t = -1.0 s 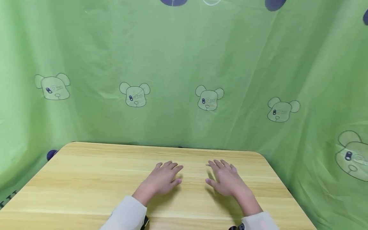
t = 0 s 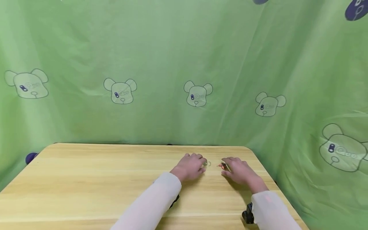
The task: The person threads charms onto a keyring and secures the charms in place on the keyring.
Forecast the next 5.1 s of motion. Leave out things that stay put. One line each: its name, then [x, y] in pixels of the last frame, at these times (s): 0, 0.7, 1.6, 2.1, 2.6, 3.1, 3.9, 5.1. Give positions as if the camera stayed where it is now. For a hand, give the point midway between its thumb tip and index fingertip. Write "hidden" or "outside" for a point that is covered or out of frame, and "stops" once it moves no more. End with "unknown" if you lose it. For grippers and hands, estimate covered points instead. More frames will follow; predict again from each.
brass key on a keyring: [205, 164] hidden hidden hidden [206, 161] [195, 161] [172, 162] [163, 164]
small orange and blue charm: [223, 166] [222, 166] hidden hidden hidden [209, 162] [181, 159] [171, 163]
left hand: [214, 165] [218, 166] [216, 163] [218, 165] [212, 162] [202, 158] [180, 159] [172, 159]
right hand: [230, 165] [226, 165] [227, 166] [229, 167] [224, 158] [214, 154] [188, 152] [178, 157]

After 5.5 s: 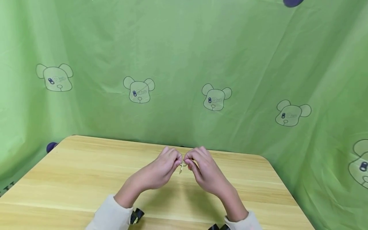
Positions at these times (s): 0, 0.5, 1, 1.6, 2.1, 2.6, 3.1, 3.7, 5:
left hand: [190, 163] [189, 163] [188, 162] [186, 159] [189, 156] stops

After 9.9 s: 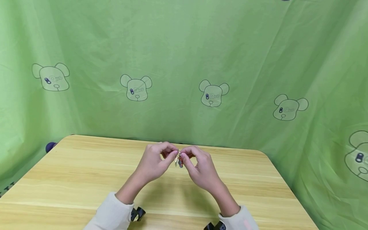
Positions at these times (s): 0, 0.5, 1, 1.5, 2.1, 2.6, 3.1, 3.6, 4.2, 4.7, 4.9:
small orange and blue charm: [181, 163] [182, 165] [182, 166] [183, 166] [183, 167] [183, 168] [183, 168] [183, 167] [182, 169] [182, 169] [181, 172]
right hand: [190, 154] [190, 153] [189, 154] [189, 154] [189, 155] [189, 156] [189, 155] [189, 155] [188, 156] [187, 157] [186, 162]

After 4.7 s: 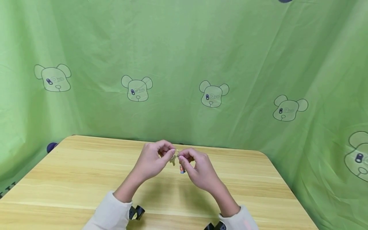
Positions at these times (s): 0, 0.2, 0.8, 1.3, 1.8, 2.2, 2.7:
brass key on a keyring: [173, 160] [171, 161] [168, 176] [167, 187] stops
small orange and blue charm: [182, 169] [181, 172] [182, 186] [180, 196] [179, 198] stops
left hand: [183, 151] [182, 154] [178, 171] [172, 182] [172, 184] stops
right hand: [187, 157] [186, 162] [185, 179] [183, 190] stops

